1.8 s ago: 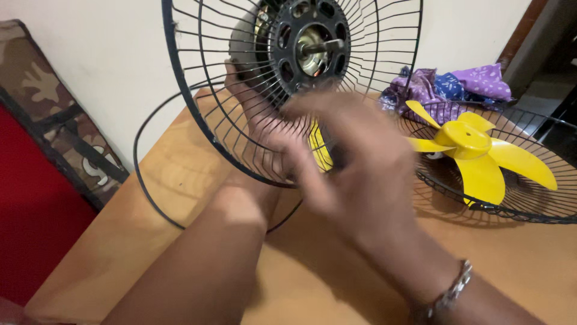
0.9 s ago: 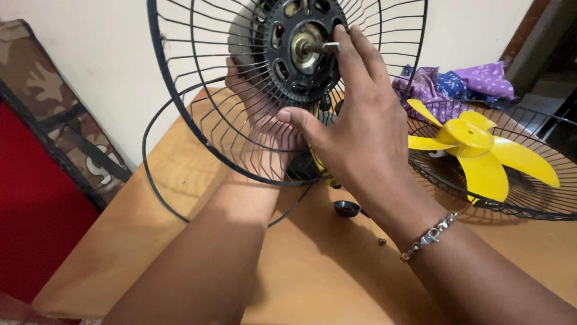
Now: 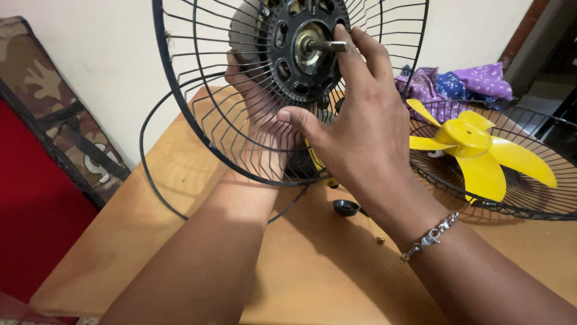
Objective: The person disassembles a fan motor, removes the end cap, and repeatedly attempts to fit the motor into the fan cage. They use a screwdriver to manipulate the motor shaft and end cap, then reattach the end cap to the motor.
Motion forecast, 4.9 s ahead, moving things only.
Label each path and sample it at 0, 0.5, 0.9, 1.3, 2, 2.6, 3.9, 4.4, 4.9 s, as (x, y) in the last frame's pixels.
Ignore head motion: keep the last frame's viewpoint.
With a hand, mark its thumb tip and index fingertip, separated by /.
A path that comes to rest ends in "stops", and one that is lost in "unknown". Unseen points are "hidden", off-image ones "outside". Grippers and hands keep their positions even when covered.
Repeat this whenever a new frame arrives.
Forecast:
black fan motor with metal shaft: (268, 45) (270, 45) (268, 45) (268, 54) (264, 59) (260, 56) (259, 50) (257, 46) (257, 43)
black-handled screwdriver: hidden hidden hidden hidden hidden hidden (363, 93) (365, 86) (370, 82)
small brass screw: (380, 240) (380, 240) (380, 240) (380, 240) (380, 240) hidden hidden (303, 7) (303, 7)
left hand: (226, 56)/(284, 28) (226, 55)/(284, 31) (227, 53)/(281, 27) (223, 55)/(282, 25) (219, 58)/(268, 33) (214, 53)/(269, 23) (213, 51)/(268, 15) (214, 50)/(269, 25) (213, 50)/(269, 24)
right hand: (283, 118)/(347, 29) (286, 117)/(348, 31) (284, 119)/(346, 31) (308, 123)/(362, 36) (406, 230)/(408, 220) (401, 87)/(404, 91) (306, 0)/outside (312, 6)/(322, 8) (307, 2)/(319, 10)

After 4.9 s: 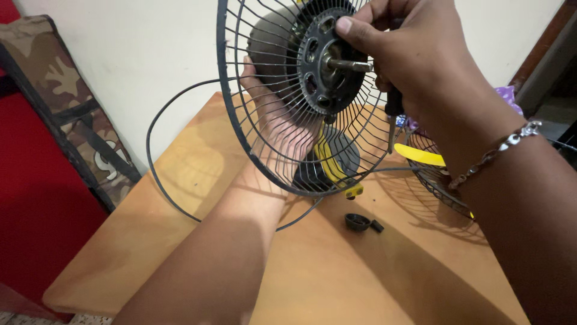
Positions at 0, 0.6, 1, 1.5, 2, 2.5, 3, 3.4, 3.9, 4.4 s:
black-handled screwdriver: (394, 101) (400, 97) (403, 100) (406, 99) (407, 103) (409, 104) (411, 106) (410, 107) stops
right hand: (341, 25)/(352, 33) (348, 31)/(357, 34) (348, 31)/(355, 35) (345, 36)/(353, 39) (347, 35)/(355, 38) (349, 36)/(359, 43) (350, 36)/(358, 42) (352, 35)/(362, 41) (353, 34)/(361, 40) (351, 33)/(359, 36)

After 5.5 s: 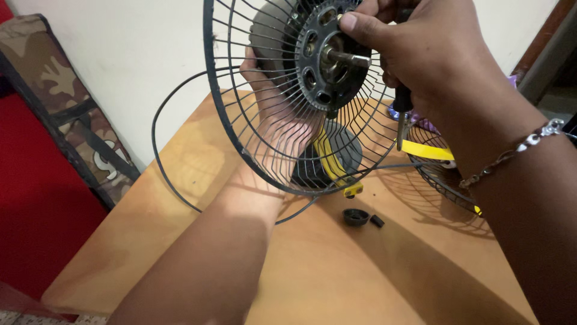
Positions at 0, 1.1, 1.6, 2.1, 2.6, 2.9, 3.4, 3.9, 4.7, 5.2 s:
black-handled screwdriver: (402, 95) (400, 29) (400, 28) (408, 82) (410, 80) (401, 25) (399, 20) (396, 24) (393, 17) (409, 85)
left hand: (242, 46)/(302, 20) (240, 52)/(305, 25) (239, 49)/(299, 19) (242, 47)/(304, 25) (240, 49)/(305, 24) (236, 50)/(315, 17) (244, 46)/(307, 21) (248, 48)/(307, 21) (246, 50)/(306, 24) (244, 50)/(304, 26)
right hand: (345, 21)/(355, 23) (354, 21)/(358, 14) (346, 20)/(354, 12) (345, 17)/(363, 5) (350, 25)/(358, 16) (350, 31)/(358, 23) (345, 23)/(357, 14) (347, 27)/(353, 18) (339, 27)/(350, 19) (344, 22)/(360, 15)

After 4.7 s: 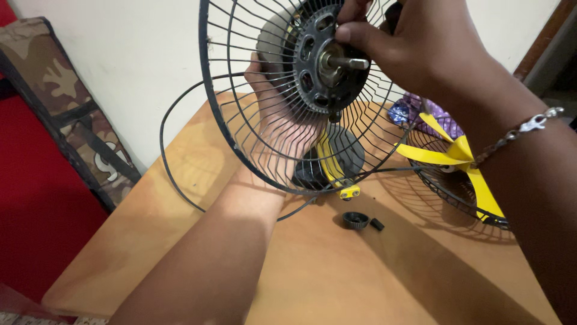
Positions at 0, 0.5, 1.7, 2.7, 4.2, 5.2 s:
black fan motor with metal shaft: (294, 54) (294, 55) (293, 56) (294, 51) (294, 62) (290, 73)
black-handled screwdriver: (393, 20) (409, 87) (398, 99) (410, 94) (390, 31) (498, 63)
left hand: (247, 52)/(306, 27) (246, 52)/(305, 28) (244, 56)/(302, 26) (243, 48)/(311, 23) (248, 56)/(299, 37) (246, 76)/(289, 52)
right hand: (340, 30)/(351, 22) (345, 25)/(361, 18) (339, 20)/(360, 27) (344, 25)/(364, 26) (349, 23)/(350, 17) (469, 50)/(464, 48)

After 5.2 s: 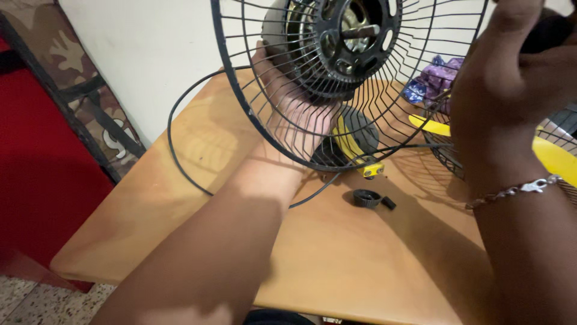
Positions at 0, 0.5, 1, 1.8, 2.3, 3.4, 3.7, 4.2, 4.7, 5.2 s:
black fan motor with metal shaft: (305, 47) (296, 60) (307, 56) (300, 48) (299, 50) (236, 89) (205, 101) (150, 152) (189, 166) (196, 164)
black-handled screwdriver: (544, 34) hidden hidden (488, 172) (498, 131) (450, 202) (398, 186) (340, 202) (359, 198) (378, 201)
left hand: (258, 51)/(304, 24) (244, 53)/(296, 28) (250, 51)/(301, 26) (246, 45)/(298, 13) (240, 47)/(296, 16) (174, 63)/(219, 55) (137, 94)/(188, 74) (64, 155)/(133, 118) (133, 112)/(130, 132) (162, 120)/(129, 120)
right hand: (510, 19)/(504, 17) (431, 85)/(422, 67) (399, 189)/(397, 176) (434, 174)/(440, 166) (437, 32)/(446, 22) (397, 143)/(394, 135) (353, 170)/(344, 154) (272, 209)/(269, 202) (296, 198)/(295, 199) (313, 195)/(311, 191)

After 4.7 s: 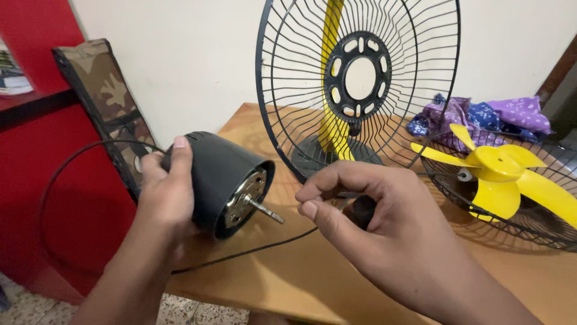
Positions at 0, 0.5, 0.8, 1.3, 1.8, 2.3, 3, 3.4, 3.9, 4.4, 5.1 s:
black fan motor with metal shaft: (219, 185) (224, 184) (220, 186) (220, 187) (214, 190) (202, 202) stops
black-handled screwdriver: (361, 211) (377, 213) (380, 216) (381, 216) (383, 216) (275, 215) (258, 218) (260, 215) (286, 182) (323, 217) (301, 205)
small brass screw: hidden hidden hidden hidden hidden hidden (207, 208) (198, 205) (190, 203) (187, 196) (193, 197)
left hand: (179, 140)/(171, 156) (200, 147)/(171, 147) (210, 148)/(166, 149) (194, 175)/(161, 174) (189, 188)/(149, 194) (183, 209)/(194, 189) (204, 219)/(202, 215) (204, 217)/(206, 215) (188, 202)/(194, 205) (182, 198)/(189, 199) (190, 199)/(198, 203)
right hand: (310, 210)/(309, 211) (323, 207)/(322, 205) (328, 210)/(327, 208) (329, 211)/(329, 209) (333, 211)/(331, 207) (236, 218)/(236, 207) (210, 217)/(218, 205) (207, 212)/(215, 210) (299, 181)/(317, 156) (357, 209)/(383, 207) (323, 196)/(354, 189)

